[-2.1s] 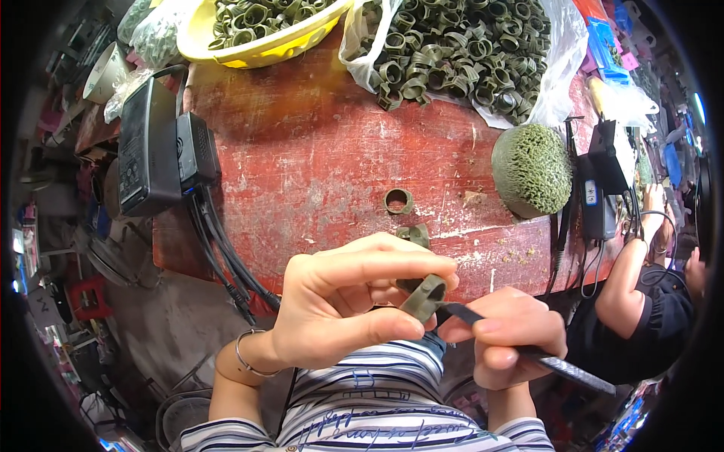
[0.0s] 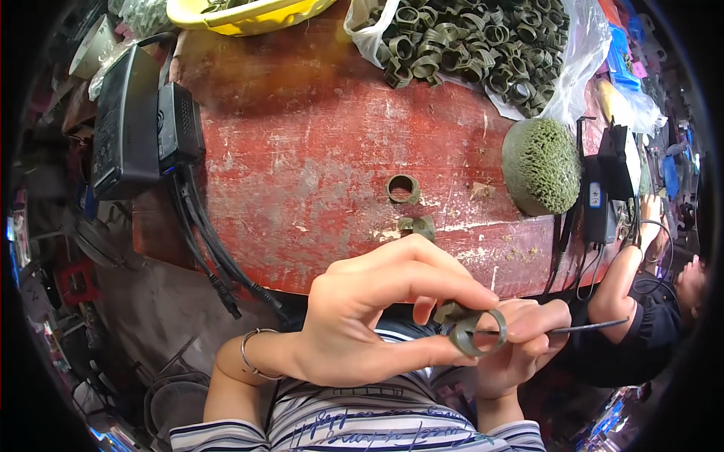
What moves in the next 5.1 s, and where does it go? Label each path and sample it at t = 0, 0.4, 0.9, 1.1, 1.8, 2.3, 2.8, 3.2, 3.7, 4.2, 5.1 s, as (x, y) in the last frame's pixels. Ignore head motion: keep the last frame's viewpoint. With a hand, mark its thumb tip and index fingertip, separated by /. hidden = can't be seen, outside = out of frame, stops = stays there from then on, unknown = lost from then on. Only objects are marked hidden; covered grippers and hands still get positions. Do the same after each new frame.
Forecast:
flat metal scraping knife: (549, 331) (557, 325) (548, 331) (544, 340) (491, 317) (408, 148) (486, 261) (540, 338) (542, 343) (532, 347) (520, 358)
olive green wax ring: (480, 332) (486, 335) (486, 339) (491, 332) (449, 279) (297, 211) (318, 196) (329, 206) (335, 222) (342, 219) hidden
olive green wax ring: hidden hidden hidden hidden hidden (399, 82) (404, 237) (412, 271) (427, 282) (418, 278) (425, 282)
left hand: (457, 355)/(473, 298) (462, 350)/(490, 293) (459, 360)/(478, 306) (463, 353)/(482, 295) (448, 308)/(457, 242) (326, 213)/(332, 162) (413, 265)/(418, 200) (427, 303)/(419, 217) (418, 308)/(425, 230) (408, 296)/(421, 238) (407, 291)/(429, 243)
right hand: (551, 359)/(506, 333) (553, 354)/(503, 330) (551, 357)/(505, 334) (560, 372)/(529, 337) (454, 290)/(463, 273) (399, 98)/(414, 88) (448, 267)/(446, 233) (497, 323)/(494, 287) (483, 348)/(476, 306) (464, 329)/(479, 299) (446, 355)/(465, 324)

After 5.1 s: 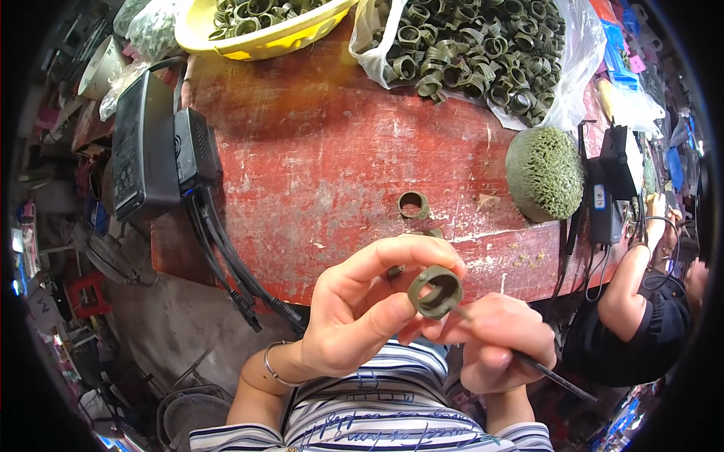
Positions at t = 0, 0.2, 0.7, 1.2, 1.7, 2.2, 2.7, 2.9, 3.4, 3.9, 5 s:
flat metal scraping knife: (525, 358) (534, 348) (545, 336) (569, 237) (563, 279) (533, 306) (536, 305) (535, 308) (500, 338) stops
black soldering iron: (584, 169) (584, 169) (584, 169) (579, 175) (577, 211) (540, 265) (542, 263) (541, 266) (491, 304) stops
olive green wax ring: (436, 292) (432, 291) (430, 283) (408, 235) (399, 241) (436, 264) (439, 261) (437, 263) (449, 254) stops
left hand: (419, 300)/(438, 256) (417, 305)/(434, 253) (415, 297)/(425, 243) (399, 258)/(391, 203) (406, 259)/(386, 211) (439, 281)/(424, 237) (440, 275)/(426, 235) (437, 278)/(424, 239) (447, 271)/(439, 233) stops
right hand: (456, 357)/(473, 329) (489, 346)/(491, 315) (523, 320)/(518, 288) (579, 207)/(590, 186) (562, 239)/(587, 215) (519, 271)/(544, 279) (522, 270)/(542, 281) (520, 273)/(540, 283) (463, 320)/(491, 311) (459, 319)/(491, 311) (456, 322)/(490, 309)

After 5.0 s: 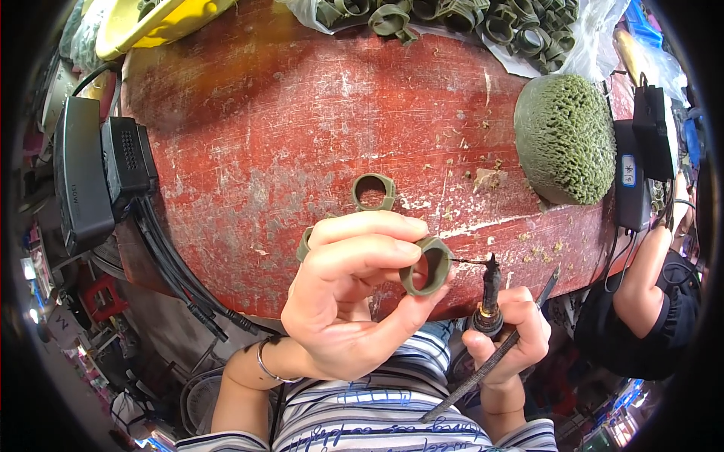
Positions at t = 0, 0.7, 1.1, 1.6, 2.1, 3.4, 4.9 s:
flat metal scraping knife: (498, 354) (495, 354) (494, 355) (494, 356) (526, 348) (498, 361) (491, 357)
black soldering iron: (488, 314) (486, 318) (487, 318) (486, 319) (550, 286) (488, 322) (481, 318)
left hand: (432, 288)/(401, 243) (418, 288)/(389, 253) (415, 289)/(387, 252) (417, 292)/(383, 250) (426, 291)/(389, 245) (433, 292)/(410, 238) (439, 298)/(409, 241)
right hand: (447, 333)/(491, 317) (442, 340)/(483, 316) (441, 340)/(482, 315) (440, 340)/(481, 315) (520, 299)/(538, 296) (452, 340)/(494, 326) (442, 336)/(486, 319)

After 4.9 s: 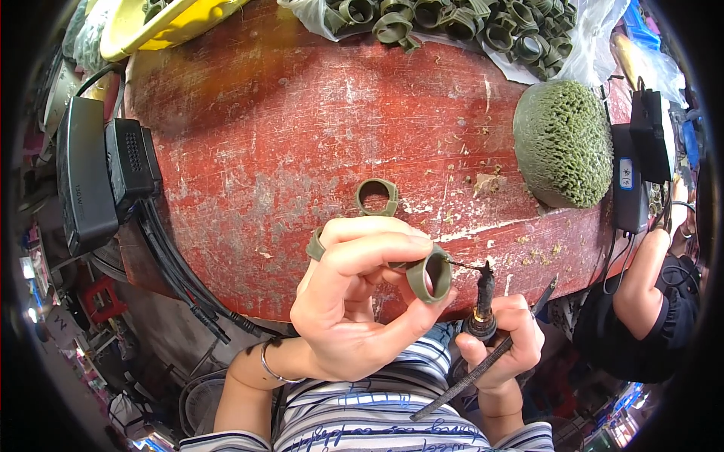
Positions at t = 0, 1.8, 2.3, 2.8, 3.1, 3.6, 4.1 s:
flat metal scraping knife: (491, 357) (491, 356) (495, 356) (495, 355) (494, 354) (494, 353) (515, 354)
black soldering iron: (481, 320) (480, 318) (485, 322) (482, 319) (482, 318) (482, 319) (521, 309)
right hand: (443, 337)/(485, 321) (442, 337)/(482, 320) (444, 339)/(486, 319) (443, 337)/(485, 319) (443, 337)/(485, 318) (442, 338)/(484, 317) (489, 327)/(508, 313)

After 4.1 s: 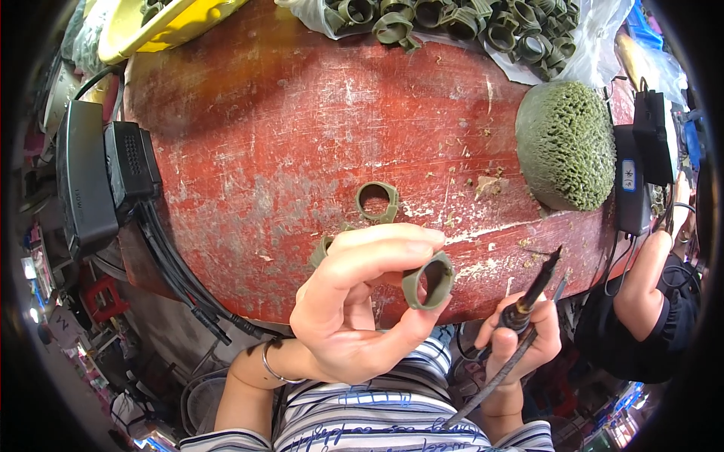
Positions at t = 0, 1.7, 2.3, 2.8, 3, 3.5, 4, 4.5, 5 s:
flat metal scraping knife: (515, 356) (604, 202) (589, 296) (530, 357) (525, 355) (521, 358) (525, 361) (538, 345) (518, 371)
black soldering iron: (520, 311) (628, 148) (613, 144) stops
olive green wax ring: (429, 281) (372, 269) (406, 264) (403, 269) (406, 266) (407, 263) (406, 266) (409, 265) (412, 264)
left hand: (429, 296)/(410, 244) (386, 286)/(359, 226) (414, 301)/(403, 213) (408, 305)/(407, 211) (405, 300)/(410, 208) (404, 295)/(411, 205) (403, 300)/(414, 204) (404, 294)/(418, 203) (406, 293)/(416, 204)
right hand: (488, 329)/(508, 315) (617, 170)/(634, 153) (639, 273)/(619, 196) (468, 344)/(471, 304) (457, 345)/(453, 308) (468, 343)/(455, 310) (471, 341)/(467, 314) (492, 328)/(485, 296) (477, 354)/(471, 318)

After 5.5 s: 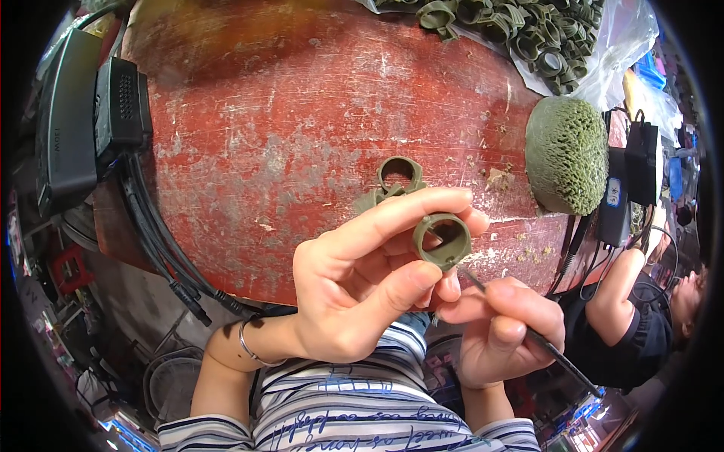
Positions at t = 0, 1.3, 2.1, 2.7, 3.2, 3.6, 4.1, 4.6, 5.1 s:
flat metal scraping knife: (536, 337) (534, 346) (551, 326) (557, 319) (555, 115) (509, 102) (501, 177) (506, 175) (540, 322)
olive green wax ring: hidden hidden (354, 216) (352, 215) (346, 211) (341, 209) (335, 206) (320, 227) (300, 256)
olive green wax ring: hidden (440, 241) (449, 269) (454, 266) (423, 248) (411, 253) (397, 238) (379, 239) (361, 323)
olive green wax ring: hidden hidden hidden hidden hidden hidden hidden (458, 125) (478, 264)
bunch of olive green wax rings: hidden hidden hidden (559, 50) (559, 50) (483, 38) (464, 110) (475, 139) (475, 139)
right hand: (489, 330)/(485, 290) (468, 334)/(487, 305) (540, 325)/(513, 289) (519, 307)/(495, 284) (557, 60)/(566, 45) (494, 57)/(494, 24) (486, 117)/(476, 74) (470, 124)/(472, 94) (459, 293)/(506, 281)

